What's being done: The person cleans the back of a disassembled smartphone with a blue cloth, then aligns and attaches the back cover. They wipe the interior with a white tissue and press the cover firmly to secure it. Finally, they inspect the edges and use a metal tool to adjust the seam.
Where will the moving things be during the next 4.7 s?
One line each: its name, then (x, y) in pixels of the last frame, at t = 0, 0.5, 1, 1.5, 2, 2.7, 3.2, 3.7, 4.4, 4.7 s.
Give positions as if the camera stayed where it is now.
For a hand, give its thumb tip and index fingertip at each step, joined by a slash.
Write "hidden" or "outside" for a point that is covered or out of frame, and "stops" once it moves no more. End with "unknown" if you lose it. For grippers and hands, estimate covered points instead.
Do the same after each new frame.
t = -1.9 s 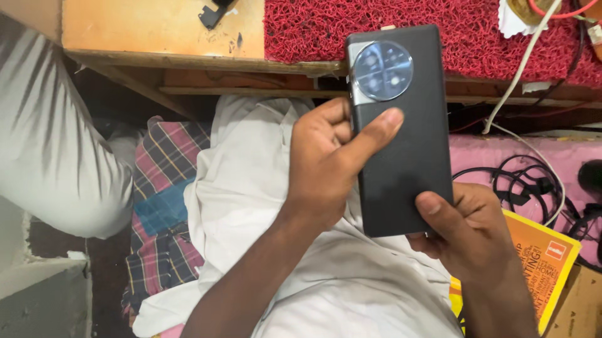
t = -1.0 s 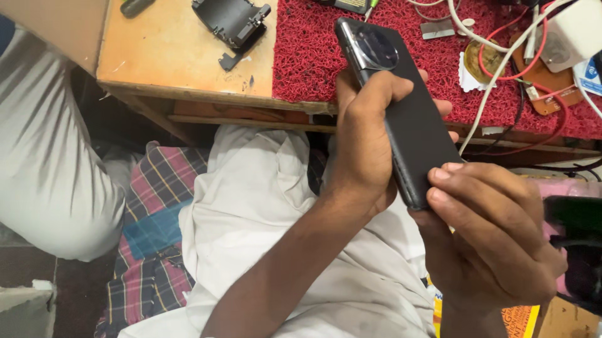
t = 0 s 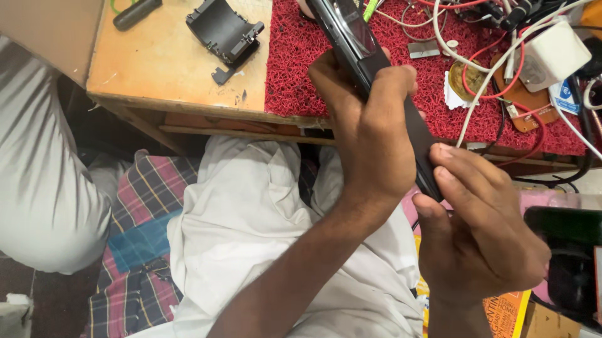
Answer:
black smartphone with round camera module: (384, 84) (367, 75) (411, 143) (401, 169) (408, 191) (407, 199) (411, 201) (403, 207) (407, 183) (398, 182)
left hand: (399, 71)/(373, 62) (395, 49)/(355, 48) (415, 175)/(368, 62) (408, 200)/(381, 151) (415, 213)/(403, 167) (427, 236)/(437, 191) (428, 240)/(430, 195) (421, 220)/(429, 200) (404, 222)/(405, 176) (393, 215)/(401, 174)
right hand: (412, 187)/(441, 177) (416, 169)/(448, 152) (502, 190)/(520, 176) (474, 220)/(520, 188) (469, 217)/(505, 194) (455, 229)/(498, 207) (438, 218)/(466, 196) (448, 218)/(466, 207) (425, 229)/(440, 174) (425, 223)/(428, 180)

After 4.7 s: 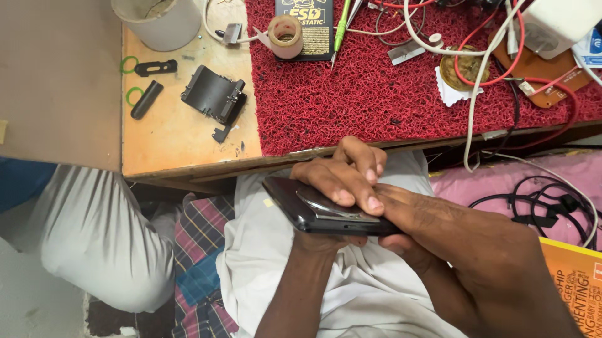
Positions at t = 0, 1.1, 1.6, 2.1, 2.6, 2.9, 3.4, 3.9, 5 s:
black smartphone with round camera module: (350, 210) (348, 212) (361, 218) (346, 270) (394, 272) (403, 279) (406, 274) (410, 274) (393, 277)
left hand: (345, 246)/(345, 206) (348, 237)/(345, 207) (376, 251)/(316, 159) (318, 243)/(365, 236) (395, 288)/(390, 265) (405, 295)/(391, 286) (405, 290)/(388, 295) (415, 289)/(394, 293) (390, 288)/(385, 280)
right hand: (389, 245)/(383, 203) (386, 232)/(392, 211) (391, 238)/(394, 220) (366, 264)/(367, 238) (413, 261)/(405, 237) (412, 286)/(415, 258) (412, 278)/(419, 260) (467, 226)/(446, 248) (401, 283)/(400, 264)

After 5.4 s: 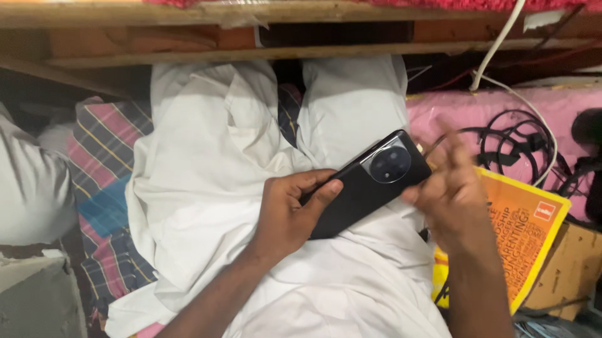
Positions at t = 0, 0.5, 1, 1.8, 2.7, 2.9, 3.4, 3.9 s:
black smartphone with round camera module: (359, 190) (361, 199) (359, 205) (354, 202) (337, 171) stops
left hand: (342, 185)/(344, 176) (357, 207)/(343, 181) (352, 208)/(346, 193) (344, 197)/(340, 197) (293, 147)/(315, 161) (288, 148)/(307, 168) (295, 154)/(319, 164) (306, 166)/(332, 155)
right hand: (398, 201)/(424, 127) (373, 223)/(373, 204) (369, 224)/(372, 209) (359, 202)/(383, 167) (358, 209)/(358, 198) (357, 209)/(360, 196) (359, 185)/(349, 174) (345, 196)/(362, 176)

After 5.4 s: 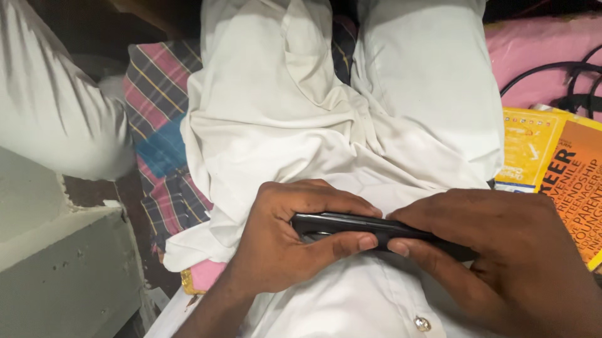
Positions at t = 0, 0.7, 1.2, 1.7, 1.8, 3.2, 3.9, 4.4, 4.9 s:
black smartphone with round camera module: (386, 232) (383, 230) (393, 185) (367, 187) (368, 187) (368, 188) (356, 192) (354, 189) (366, 189)
left hand: (370, 243)/(372, 213) (368, 226)/(364, 208) (350, 231)/(355, 160) (344, 214)/(340, 187) (344, 212)/(342, 185) (353, 209)/(345, 190) (337, 214)/(339, 191) (341, 212)/(342, 189) (345, 214)/(344, 193)
right hand: (396, 248)/(393, 222) (395, 238)/(396, 211) (426, 158)/(411, 157) (422, 210)/(400, 183) (409, 225)/(395, 186) (402, 210)/(401, 183) (388, 216)/(382, 198) (377, 213)/(366, 195) (395, 215)/(399, 193)

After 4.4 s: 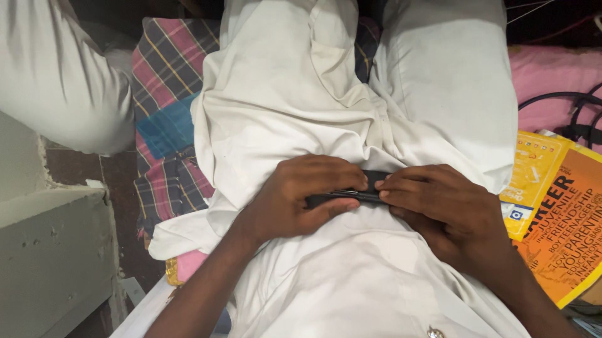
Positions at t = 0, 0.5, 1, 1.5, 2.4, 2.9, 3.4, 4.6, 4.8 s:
black smartphone with round camera module: (373, 188) (384, 189) (392, 189) (398, 208) (373, 190) (363, 176) (403, 126) hidden hidden
left hand: (358, 210)/(361, 187) (362, 212)/(364, 191) (366, 218)/(367, 189) (358, 210)/(383, 193) (358, 215)/(357, 187) (303, 181)/(310, 158) (345, 82)/(367, 51) unknown
right hand: (392, 214)/(385, 195) (408, 218)/(416, 196) (427, 217)/(431, 194) (451, 226)/(464, 182) (391, 216)/(397, 180) (398, 200)/(395, 177) (456, 193)/(426, 142) unknown

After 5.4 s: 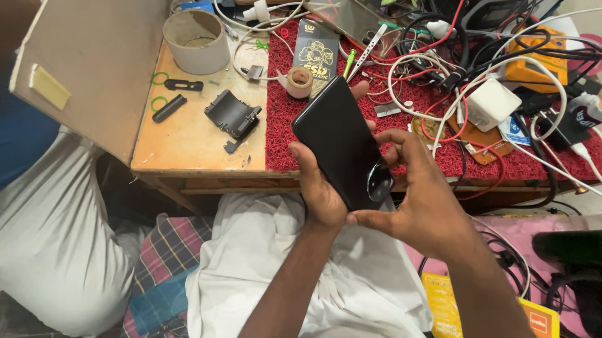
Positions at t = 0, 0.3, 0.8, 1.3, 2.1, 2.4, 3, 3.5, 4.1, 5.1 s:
black smartphone with round camera module: (342, 146) (338, 138) (330, 130) (320, 121) (330, 112) (337, 109) (324, 119) (338, 131) (341, 244) (325, 243)
left hand: (284, 146)/(345, 96) (279, 139)/(336, 86) (272, 128)/(330, 84) (272, 95)/(310, 76) (302, 75)/(297, 56) (311, 69)/(303, 52) (279, 84)/(320, 70) (295, 96)/(321, 81) (268, 200)/(363, 199) (312, 188)/(340, 172)
right hand: (352, 224)/(378, 138) (349, 218)/(374, 128) (347, 209)/(367, 122) (356, 188)/(340, 110) (355, 180)/(332, 100) (365, 176)/(338, 102) (342, 200)/(353, 128) (366, 212)/(362, 141) (412, 239)/(356, 192) (383, 129)/(367, 117)

